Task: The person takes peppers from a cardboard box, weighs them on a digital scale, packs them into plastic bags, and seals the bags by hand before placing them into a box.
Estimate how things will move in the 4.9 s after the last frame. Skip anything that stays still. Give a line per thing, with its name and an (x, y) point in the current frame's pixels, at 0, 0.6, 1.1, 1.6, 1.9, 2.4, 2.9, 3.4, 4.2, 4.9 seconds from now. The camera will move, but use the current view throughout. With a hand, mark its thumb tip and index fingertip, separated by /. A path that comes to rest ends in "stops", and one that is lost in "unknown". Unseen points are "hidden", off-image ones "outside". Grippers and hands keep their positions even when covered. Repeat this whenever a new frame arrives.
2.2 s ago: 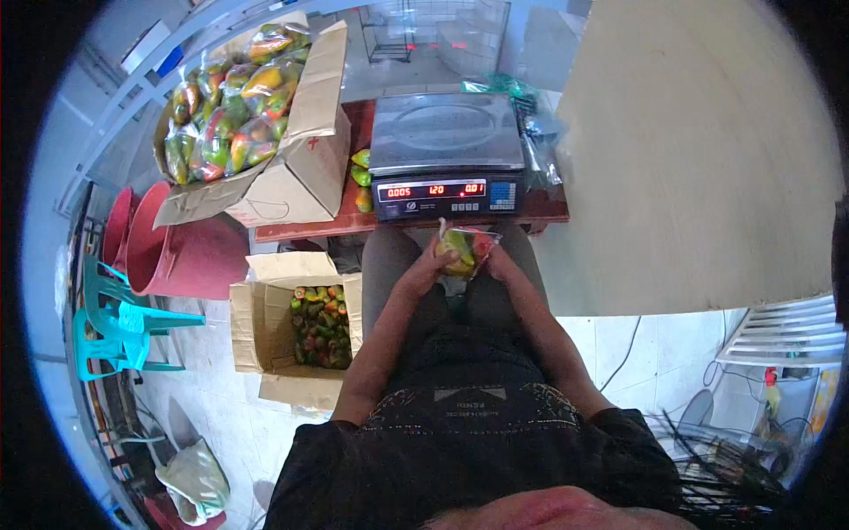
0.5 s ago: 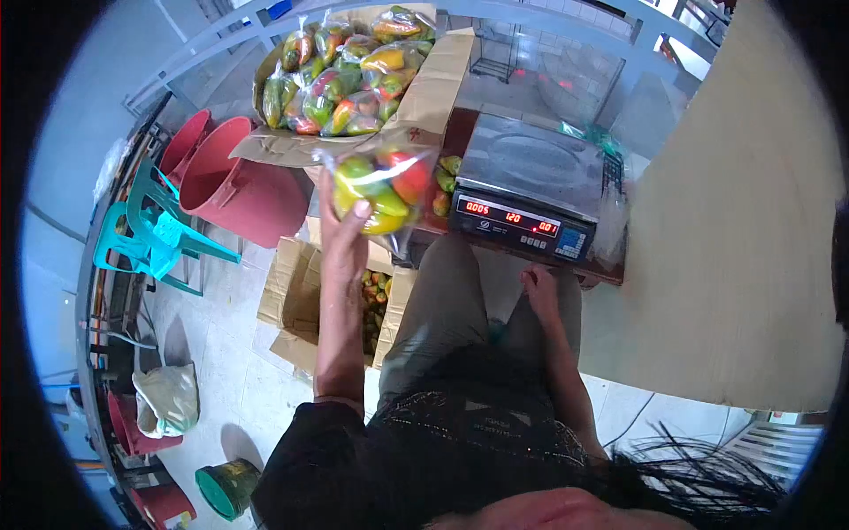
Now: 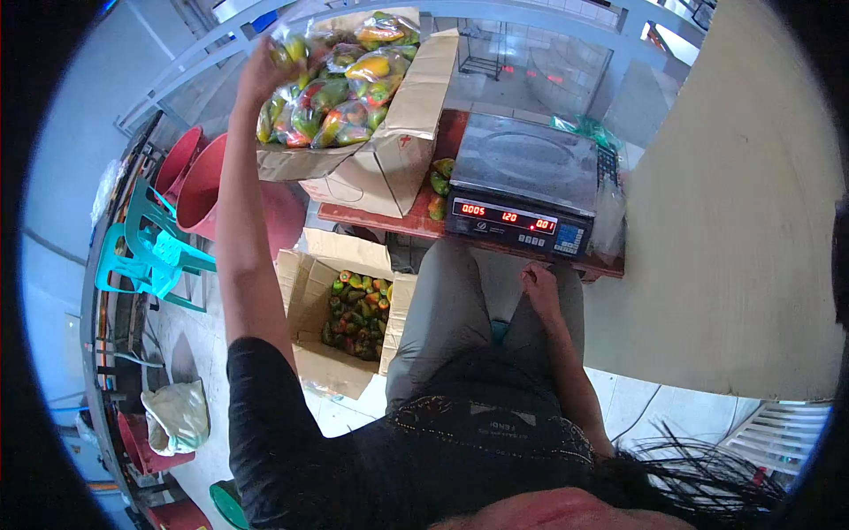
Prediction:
clear bag filled with peppers: (297, 53) (300, 59) (242, 38) (292, 64) (290, 56) stops
empty clear plastic bag: hidden hidden hidden hidden hidden hidden hidden (612, 212) (618, 201) (655, 173)
left hand: (298, 66)/(279, 43) (305, 74)/(283, 56) (224, 38)/(222, 36) (312, 77)/(292, 56) (319, 72)/(321, 48) (323, 74)/(320, 63) (335, 128)/(318, 111) (473, 293)/(473, 282) stops
right hand: (524, 276)/(525, 274) (523, 274)/(525, 274) (524, 275)/(524, 274) (523, 275)/(523, 275) (522, 276)/(524, 274) (520, 274)/(522, 273) (528, 270)/(531, 269) (611, 230)/(618, 226) (634, 198)/(636, 200) (662, 171)/(658, 174)

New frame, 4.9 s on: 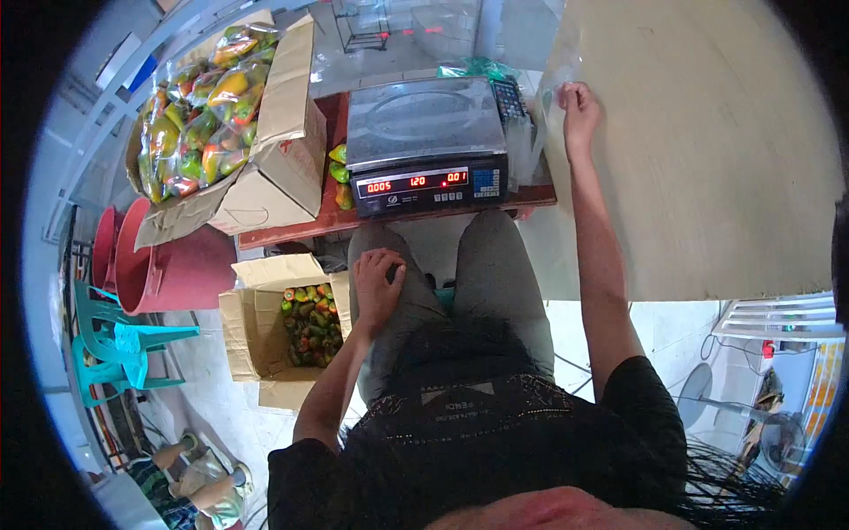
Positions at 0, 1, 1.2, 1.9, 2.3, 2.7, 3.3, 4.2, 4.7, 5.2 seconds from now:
empty clear plastic bag: (557, 90) (513, 113) (504, 140) (500, 154) (403, 187) (420, 235) (416, 244) (432, 233) (426, 236) (415, 244)
left hand: (402, 269)/(399, 263) (508, 121)/(508, 125) (503, 123)/(507, 126) (481, 112)/(509, 126) (348, 178)/(370, 162) (399, 232)/(424, 227) (387, 231)/(408, 226) (358, 236)/(371, 226) (343, 231)/(352, 230) (330, 236)/(337, 238)
right hand: (564, 86)/(560, 90) (510, 146)/(513, 137) (513, 152)/(517, 139) (529, 140)/(522, 129) (516, 178)/(510, 178) (446, 237)/(447, 207) (441, 255)/(443, 253) (512, 216)/(508, 221) (501, 220)/(499, 224) (502, 218)/(499, 223)

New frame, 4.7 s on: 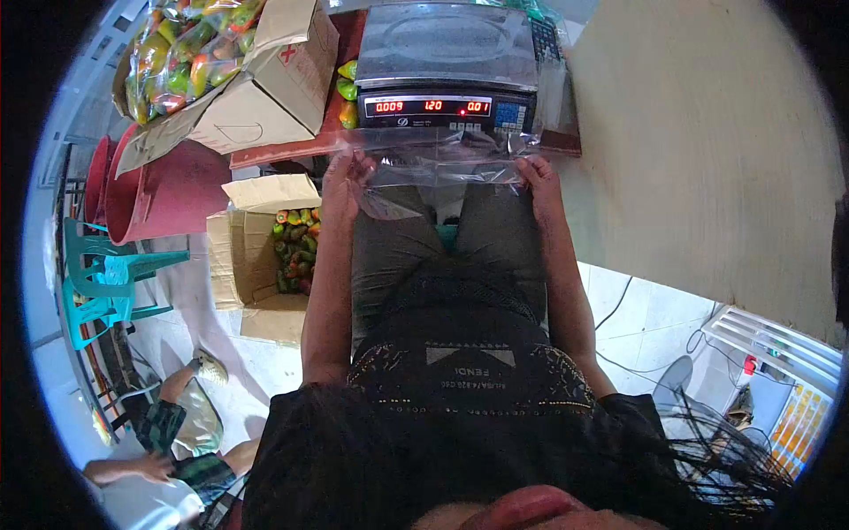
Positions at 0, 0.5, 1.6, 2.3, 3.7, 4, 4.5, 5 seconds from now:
empty clear plastic bag: (435, 166) (422, 172) (452, 163) (453, 196) (457, 179) (450, 195) (444, 193) (437, 179)
left hand: (343, 151)/(353, 151) (327, 156)/(335, 158) (437, 156)/(432, 166) (437, 160)/(432, 168) (435, 145)/(443, 162) (420, 129)/(429, 148) (394, 121)/(411, 129) (406, 131)/(423, 135)
right hand: (521, 161)/(518, 165) (523, 159)/(519, 164) (456, 148)/(454, 122) (458, 157)/(457, 159) (496, 134)/(485, 137) (466, 168)/(461, 172) (468, 155)/(458, 162) (469, 162)/(457, 169)

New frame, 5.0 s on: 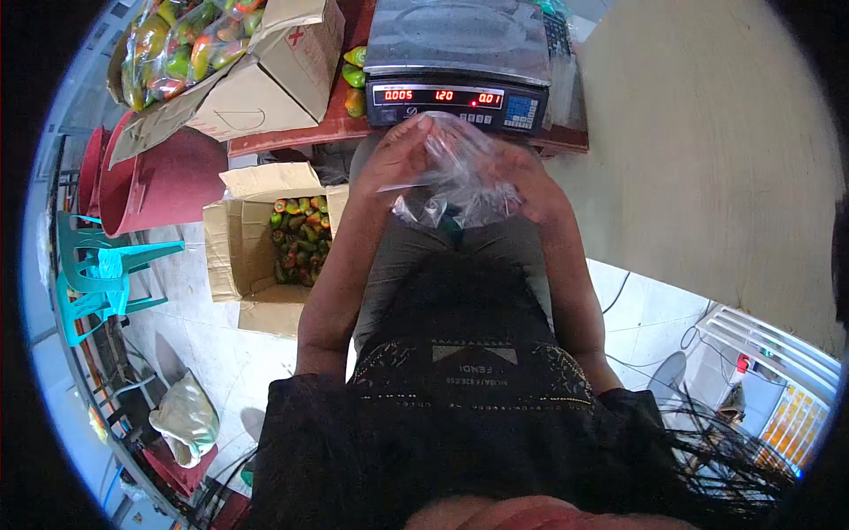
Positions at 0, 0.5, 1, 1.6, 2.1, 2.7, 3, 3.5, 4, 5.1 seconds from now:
empty clear plastic bag: (455, 172) (466, 166) (463, 164) (440, 171) (467, 163) (469, 163) (470, 164) (466, 164) (472, 164) (465, 165)
left hand: (425, 121)/(443, 126) (428, 143)/(447, 146) (419, 129)/(427, 143) (397, 191)/(391, 174) (341, 260)/(337, 256) (342, 229)/(336, 241) (352, 236)/(343, 235) (359, 241)/(357, 242) (345, 233)/(338, 229) (329, 231)/(321, 213)
right hand: (488, 156)/(475, 163) (512, 141)/(502, 156) (518, 131)/(504, 155) (468, 200)/(461, 186) (484, 195)/(476, 178) (481, 197)/(476, 181) (479, 197)/(476, 180) (477, 196)/(474, 182) (484, 197)/(479, 179) (475, 197)/(472, 180)

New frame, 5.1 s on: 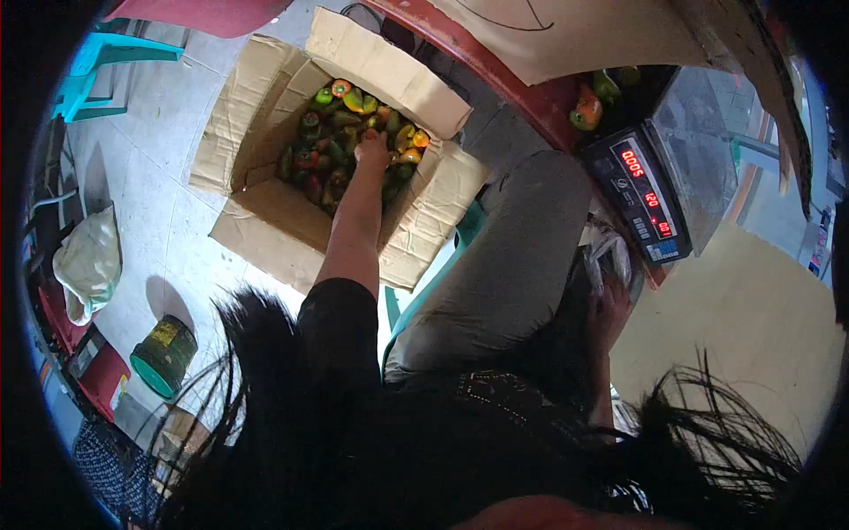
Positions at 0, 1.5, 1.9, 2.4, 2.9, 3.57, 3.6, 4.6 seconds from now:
empty clear plastic bag: (608, 261) (638, 285) (635, 282) stops
slim green pepper: hidden (689, 178) (708, 177) (691, 112) (688, 119) (690, 138) (693, 141) (706, 166)
yellow-orange pepper: hidden (719, 199) (733, 200) (706, 144) (692, 144) stops
left hand: (379, 158)/(382, 130) (690, 192)/(721, 181) (727, 190)/(714, 158) (710, 103)/(694, 95) (701, 113)/(674, 90) (706, 126)/(687, 101) (706, 131)/(690, 106) (711, 128)/(702, 95)
right hand: (595, 295)/(603, 278) (621, 315)/(626, 305) (617, 311)/(625, 302) stops

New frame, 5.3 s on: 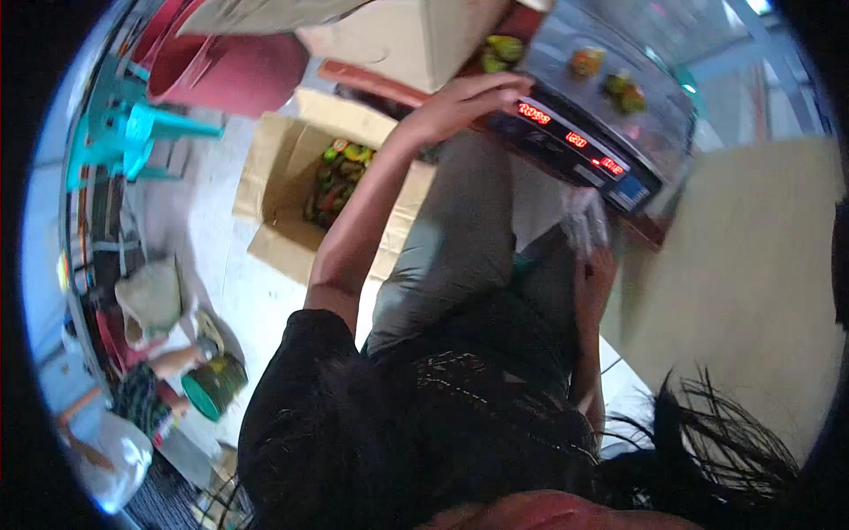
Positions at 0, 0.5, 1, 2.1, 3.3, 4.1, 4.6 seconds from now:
empty clear plastic bag: (585, 221) (580, 221) (576, 218) (563, 217) (563, 222) (549, 219) (556, 222)
handful of green and orange peppers: hidden hidden hidden hidden (352, 153) (367, 188) (604, 104)
left hand: (512, 93)/(526, 86) (401, 186)/(401, 172) (394, 221)/(398, 206) (333, 164)/(329, 156) (374, 155)/(364, 151) (352, 178)/(363, 181) (598, 109)/(591, 90)
right hand: (580, 256)/(585, 247) (577, 256)/(584, 248) (573, 256)/(581, 244) (561, 253)/(568, 240) (559, 260)/(567, 238) (557, 252)/(563, 253) (563, 256)/(569, 242)

